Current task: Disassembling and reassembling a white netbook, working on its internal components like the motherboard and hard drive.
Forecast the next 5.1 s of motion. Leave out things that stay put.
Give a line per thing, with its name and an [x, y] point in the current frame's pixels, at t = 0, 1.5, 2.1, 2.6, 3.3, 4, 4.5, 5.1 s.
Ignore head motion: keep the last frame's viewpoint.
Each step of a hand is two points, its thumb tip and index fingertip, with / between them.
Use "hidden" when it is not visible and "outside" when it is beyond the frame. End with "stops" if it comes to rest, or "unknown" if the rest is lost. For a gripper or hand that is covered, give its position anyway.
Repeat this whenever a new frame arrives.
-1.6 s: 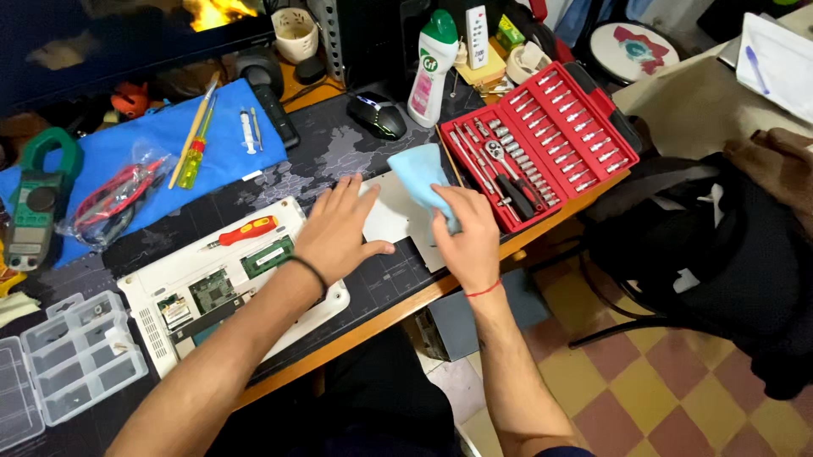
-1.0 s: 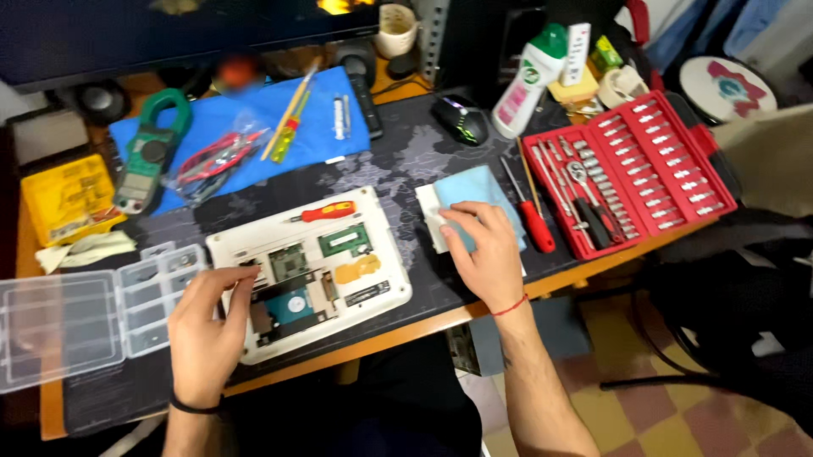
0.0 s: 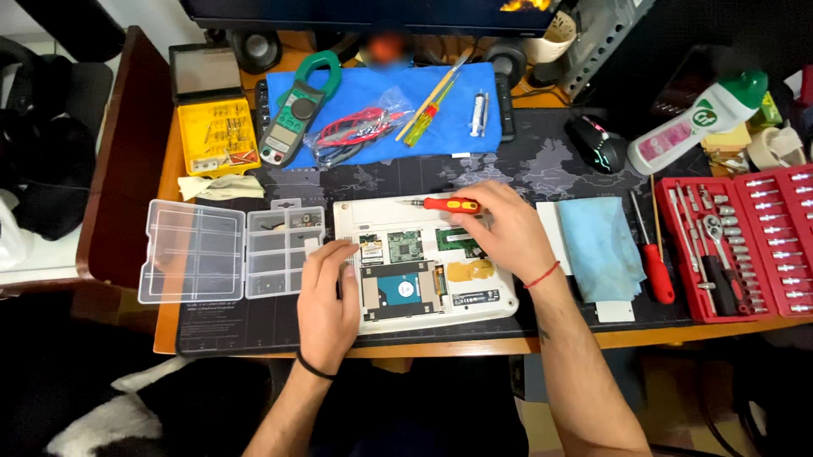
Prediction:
red and yellow precision screwdriver: [450, 204] [398, 212] [395, 217] [389, 220] [382, 226] stops
right hand: [454, 216]/[451, 196] [396, 219]/[400, 190] [395, 222]/[388, 196] [384, 234]/[385, 202] [384, 226]/[369, 213] [387, 220]/[373, 207] [393, 216]/[377, 212] [394, 216]/[376, 212]

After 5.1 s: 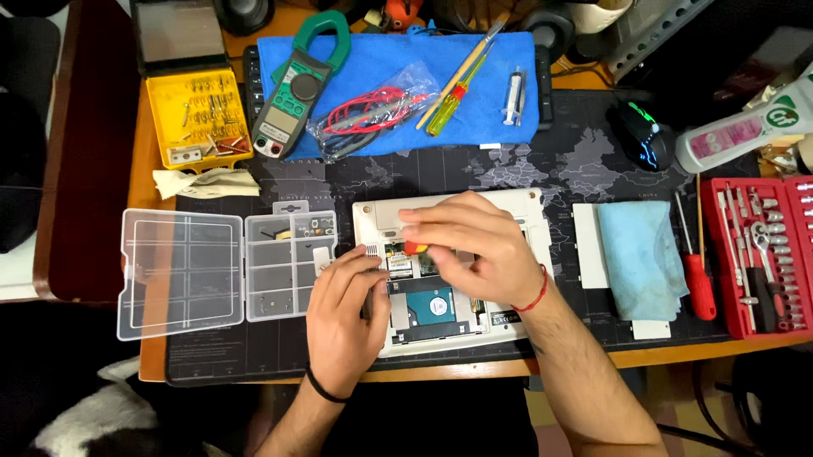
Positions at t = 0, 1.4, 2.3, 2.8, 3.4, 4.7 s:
red and yellow precision screwdriver: [414, 245] [418, 242] [419, 242] [425, 241] [426, 240] [450, 205]
right hand: [430, 240]/[408, 236] [441, 236]/[411, 233] [430, 235]/[403, 245] [420, 246]/[409, 227] [427, 244]/[412, 217] [454, 212]/[457, 167]

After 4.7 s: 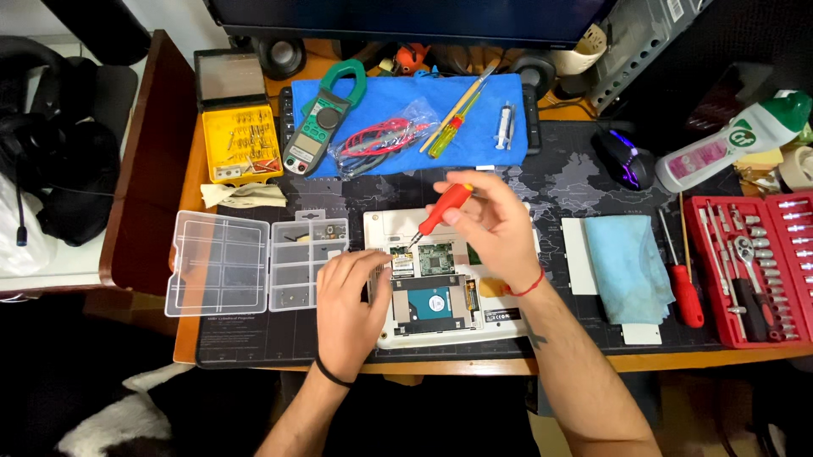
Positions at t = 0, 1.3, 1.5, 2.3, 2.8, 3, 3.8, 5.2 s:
red and yellow precision screwdriver: [443, 207] [435, 215] [431, 217] [436, 215] [428, 222] [429, 221] [436, 216] [418, 223]
left hand: [384, 271]/[391, 260] [397, 262]/[399, 244] [399, 263]/[399, 244] [402, 264]/[400, 249] [399, 264]/[400, 249] [400, 264]/[400, 249] [409, 262]/[404, 255] [336, 281]/[337, 277]
right hand: [447, 213]/[448, 176] [432, 221]/[432, 190] [430, 224]/[426, 193] [434, 223]/[432, 191] [424, 229]/[419, 200] [426, 228]/[421, 199] [433, 226]/[433, 191] [414, 230]/[419, 202]

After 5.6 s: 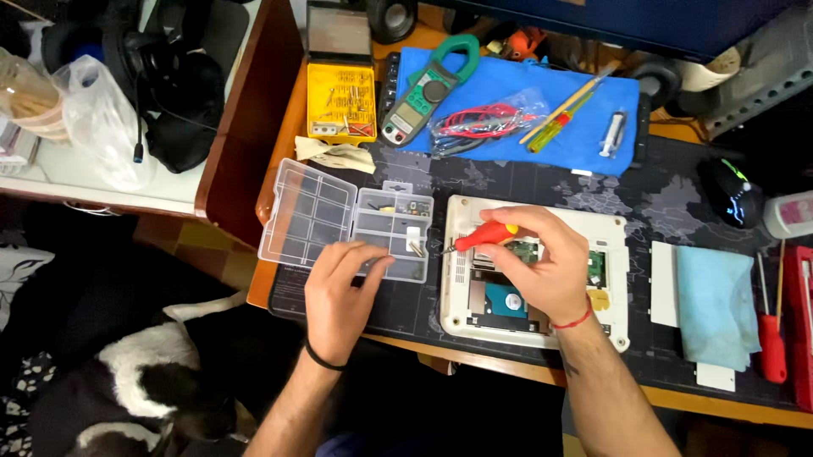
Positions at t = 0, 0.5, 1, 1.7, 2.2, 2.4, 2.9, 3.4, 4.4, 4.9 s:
red and yellow precision screwdriver: [486, 235] [502, 237] [506, 239] [506, 238] [506, 238] [505, 237] stops
left hand: [389, 255]/[386, 252] [375, 247]/[373, 248] [367, 240]/[367, 241] [371, 238]/[378, 246] [377, 233]/[382, 240] [374, 234]/[382, 242] [396, 238]/[398, 235] [399, 226]/[402, 225] [410, 221]/[415, 217] [396, 213]/[411, 206]
right hand: [480, 244]/[495, 215] [500, 246]/[518, 218] [504, 250]/[522, 222] [502, 252]/[524, 224] [503, 249]/[521, 222] [503, 249]/[521, 221] [500, 251]/[522, 221] [499, 246]/[517, 217] stops

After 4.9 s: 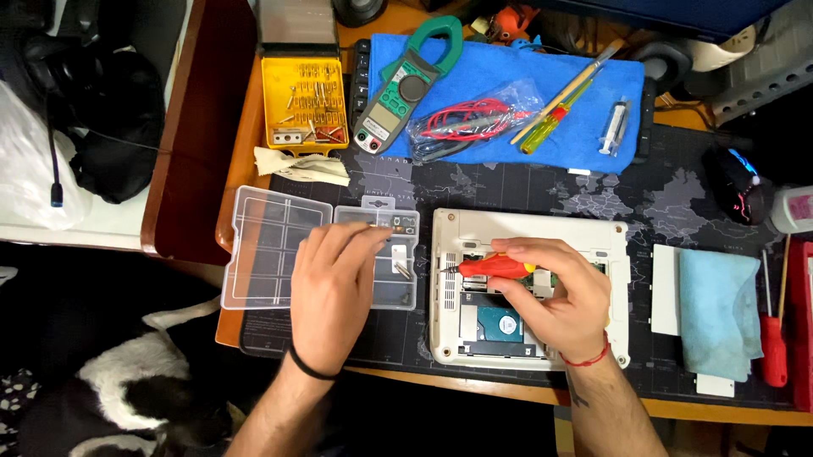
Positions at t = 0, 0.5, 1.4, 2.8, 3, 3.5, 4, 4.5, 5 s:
red and yellow precision screwdriver: [494, 267] [493, 260] [434, 254] [429, 257] [438, 255] [438, 259] [443, 254] [443, 257] [494, 243]
left hand: [374, 244]/[390, 235] [421, 296]/[421, 289] [393, 305]/[409, 301] stops
right hand: [489, 276]/[508, 251] [490, 271]/[505, 247] [436, 265]/[432, 243] [431, 273]/[431, 250] [443, 266]/[440, 245] [443, 270]/[438, 251] [448, 265]/[445, 245] [447, 267]/[442, 250] [499, 254]/[503, 225]

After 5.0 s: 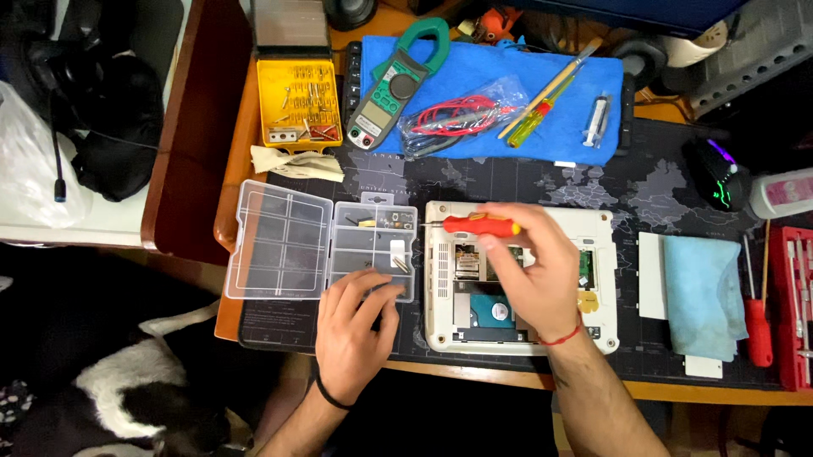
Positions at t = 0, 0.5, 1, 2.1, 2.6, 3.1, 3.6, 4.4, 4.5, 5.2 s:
red and yellow precision screwdriver: [479, 226] [539, 218] [620, 230] [615, 227] [668, 212] [622, 230] [606, 236] [566, 269] [567, 267] [590, 283]
left hand: [386, 296]/[399, 290] [383, 299]/[399, 293] [399, 297]/[420, 294] [444, 297]/[468, 293] [446, 295]/[464, 291] [440, 293]/[459, 290] stops
right hand: [484, 236]/[487, 209] [549, 226]/[558, 188] [613, 238]/[644, 206] [631, 231]/[628, 204] [653, 222]/[693, 174] [605, 241]/[614, 226] [590, 247]/[597, 221] [560, 286]/[569, 252] [560, 284]/[570, 251] [572, 311]/[597, 272]

